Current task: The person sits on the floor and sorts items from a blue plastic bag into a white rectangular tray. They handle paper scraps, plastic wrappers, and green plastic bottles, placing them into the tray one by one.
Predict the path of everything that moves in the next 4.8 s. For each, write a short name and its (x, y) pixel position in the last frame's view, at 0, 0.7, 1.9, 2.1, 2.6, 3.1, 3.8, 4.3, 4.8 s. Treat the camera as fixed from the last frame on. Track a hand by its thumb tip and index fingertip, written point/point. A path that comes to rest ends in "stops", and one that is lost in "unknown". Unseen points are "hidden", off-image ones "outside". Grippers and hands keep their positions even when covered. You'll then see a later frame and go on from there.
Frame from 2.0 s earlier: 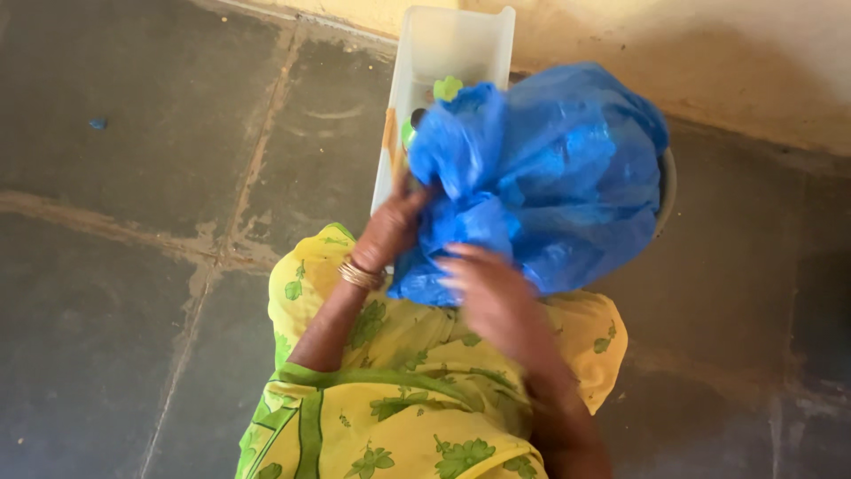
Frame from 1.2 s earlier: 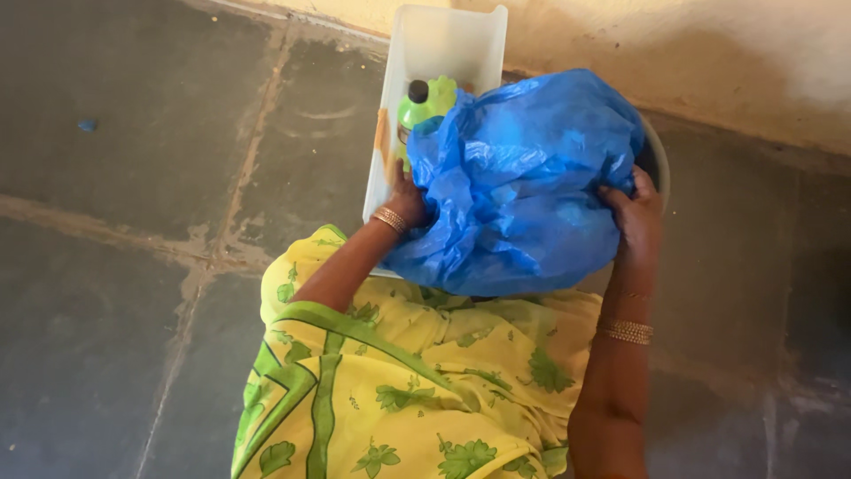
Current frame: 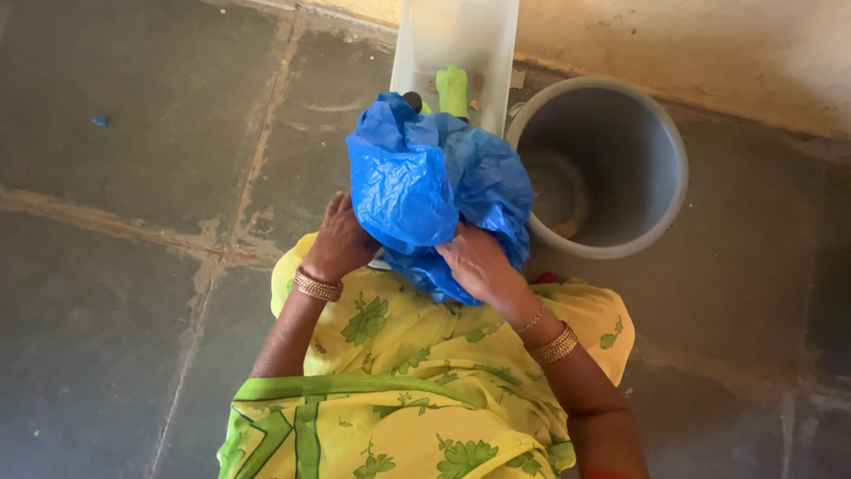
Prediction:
blue plastic bag: (436, 193) (441, 192) (452, 181) (484, 167) (479, 162) (477, 159) (484, 161) (480, 163) (503, 164)
left hand: (381, 235)/(386, 202) (393, 191)/(393, 172) (353, 145)/(359, 132) (374, 176)/(362, 158) (414, 208)/(404, 191) (366, 183)/(359, 165) (400, 208)/(409, 185) (450, 252)/(449, 234) (397, 166)/(402, 145)
right hand: (436, 243)/(425, 216) (408, 220)/(401, 194) (550, 209)/(560, 205) (612, 192)/(624, 188) (459, 278)/(489, 231) (498, 229)/(494, 220) (464, 235)/(467, 224) (577, 171)/(577, 169) (673, 175)/(661, 165)

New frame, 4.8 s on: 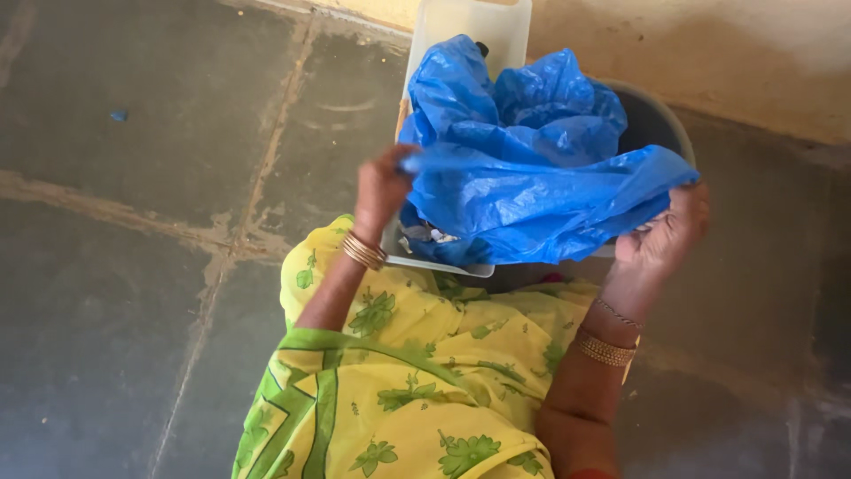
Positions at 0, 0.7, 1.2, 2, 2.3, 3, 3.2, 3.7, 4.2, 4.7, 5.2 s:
blue plastic bag: (519, 162) (513, 171) (473, 181) (432, 193) (423, 204) (437, 225) (434, 226) (437, 191) (442, 224) (442, 217) (452, 212)
left hand: (415, 163)/(420, 143) (447, 228)/(440, 214) (421, 188)/(426, 190) (417, 149)/(431, 161) (416, 147)/(432, 164) (481, 138)/(479, 173) (481, 125)/(482, 132) (455, 132)/(458, 124) (484, 156)/(488, 153) (517, 108)/(513, 103) (503, 103)/(507, 104)
right hand: (686, 174)/(674, 165) (710, 211)/(707, 198) (558, 164)/(549, 141) (478, 195)/(554, 152) (472, 193)/(473, 150) (417, 220)/(410, 208) (414, 227)/(408, 216) (450, 199)/(445, 180) (408, 224)/(399, 203) (406, 251)/(396, 224) (421, 241)/(412, 222)

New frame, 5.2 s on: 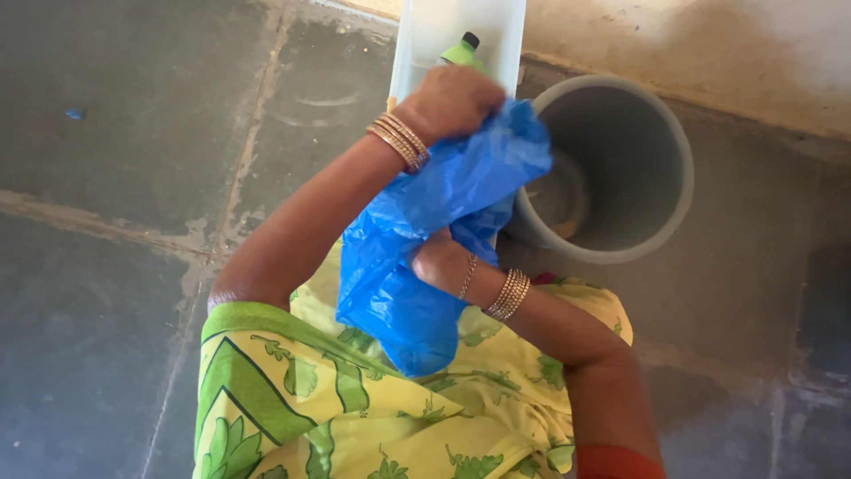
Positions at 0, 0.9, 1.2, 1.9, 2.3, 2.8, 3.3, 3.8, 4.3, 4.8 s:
blue plastic bag: (432, 220) (449, 183) (427, 182) (440, 191) (474, 177) (476, 160) (394, 111) (388, 108) (433, 112) (438, 118)
left hand: (485, 107)/(489, 108) (418, 126)/(439, 124) (417, 106)/(407, 125) (319, 133)/(340, 118) (364, 225)/(350, 189) (410, 230)/(393, 203) (396, 206)/(411, 203) (388, 202)/(399, 199) (376, 190)/(390, 189) (366, 184)/(393, 175)
right hand: (400, 249)/(390, 229) (408, 247)/(384, 222) (502, 180)/(507, 154) (562, 151)/(563, 154) (636, 109)/(633, 129) (722, 66)/(694, 83) (508, 148)/(552, 92) (484, 155)/(503, 153) (571, 116)/(591, 133) (615, 46)/(638, 65)

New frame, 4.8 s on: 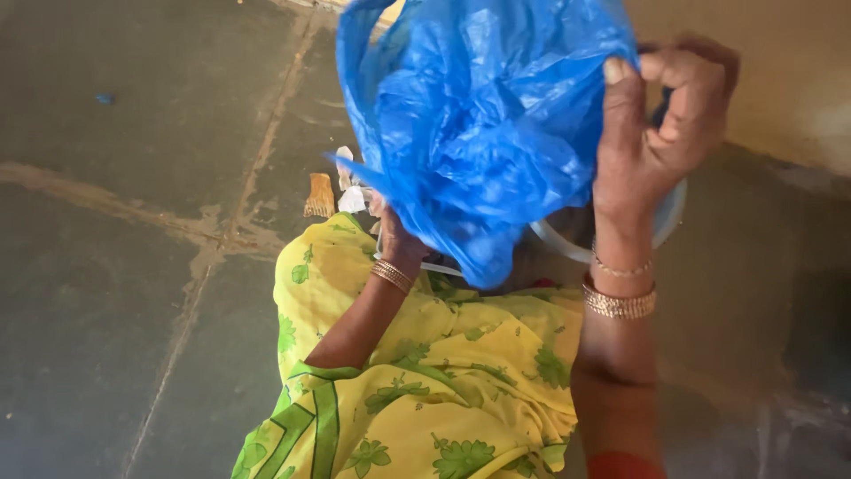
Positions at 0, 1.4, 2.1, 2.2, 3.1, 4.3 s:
blue plastic bag: (479, 120) (578, 149) (576, 121) (603, 103) (642, 165) (585, 185)
left hand: (394, 184)/(419, 177) (420, 191)/(427, 171) (487, 122)/(460, 83) (507, 102)/(465, 50) (559, 190)/(565, 163) (541, 116)/(528, 82)
right hand: (655, 58)/(675, 76) (742, 194)/(766, 193) (608, 169)/(617, 157) (691, 148)/(714, 123) (685, 244)/(697, 233) (697, 141)/(658, 148)

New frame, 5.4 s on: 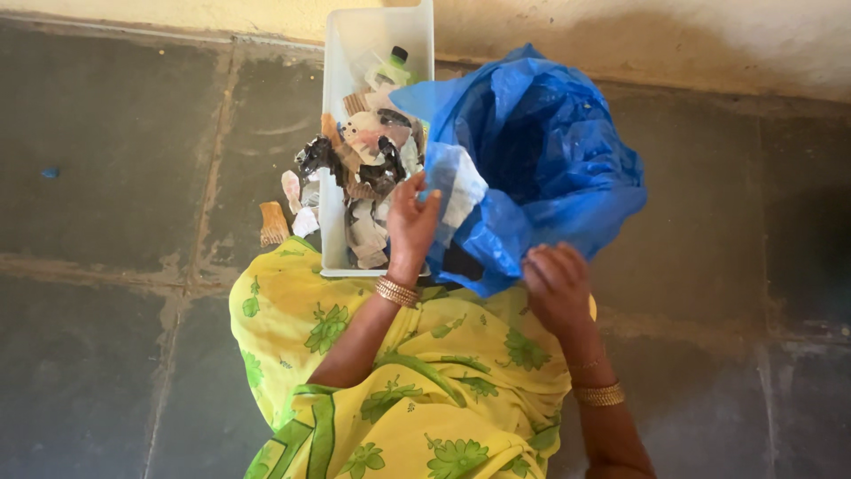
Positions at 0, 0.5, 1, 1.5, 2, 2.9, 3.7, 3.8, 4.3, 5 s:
green plastic bottle with black cap: (388, 76) (388, 76) (388, 76) (388, 76) (388, 76) (388, 76) (395, 76) (396, 76) (368, 101) (368, 101)
white paper scrap: (459, 189) (494, 210) (484, 236) hidden hidden hidden hidden hidden hidden hidden
pale pink oval scrap: (291, 189) (291, 189) (291, 189) (291, 189) (291, 189) (291, 189) (296, 178) (296, 178) (299, 171) hidden
left hand: (435, 195)/(421, 174) (466, 225)/(460, 213) (313, 192)/(307, 172) (302, 257)/(296, 199) (310, 256)/(325, 227) (302, 250)/(286, 204) (337, 216)/(332, 184) (339, 217)/(332, 187) (309, 184)/(312, 183) (398, 239)/(393, 207)
right hand: (525, 269)/(523, 264) (523, 280)/(526, 264) (455, 264)/(453, 242) (423, 217)/(421, 196) (371, 186)/(359, 145) (370, 112)/(385, 106) (388, 58)/(414, 56) (392, 61)/(417, 52) (404, 89)/(422, 81) (391, 90)/(422, 61)

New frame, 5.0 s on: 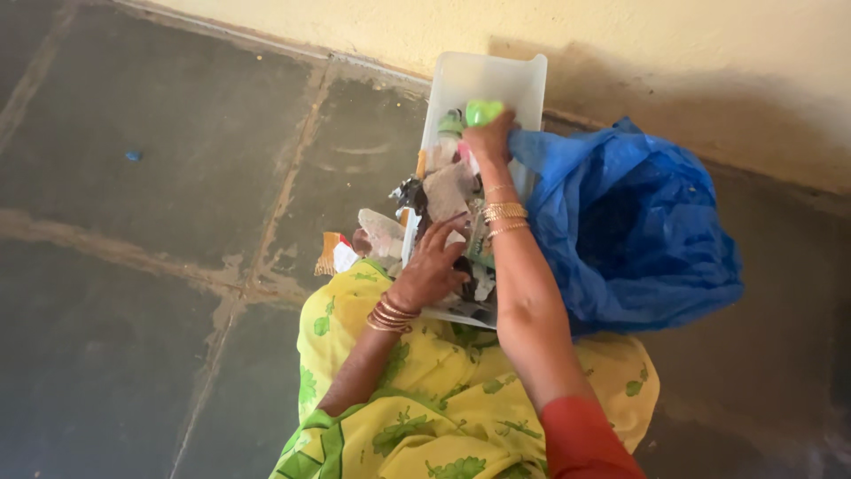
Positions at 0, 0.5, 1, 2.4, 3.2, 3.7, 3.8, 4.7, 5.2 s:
green plastic bottle with black cap: (484, 122) (474, 246) (518, 321) (628, 202) (623, 213) stops
green plastic bottle with black cap: (448, 133) (448, 133) (448, 133) (448, 133) (448, 133) (449, 137) (448, 137) (449, 159) (646, 153)
left hand: (462, 279)/(464, 248) (432, 237)/(466, 220) (504, 361)/(516, 276) (436, 250)/(424, 216) (418, 231)/(406, 199) stops
right hand: (470, 127)/(505, 103) (460, 300)/(466, 285) (571, 344)/(622, 280) (625, 197)/(646, 176) (463, 133)/(464, 136) (448, 133)/(470, 112) (446, 134)/(470, 110) (448, 140)/(462, 126) (715, 177)/(772, 148)

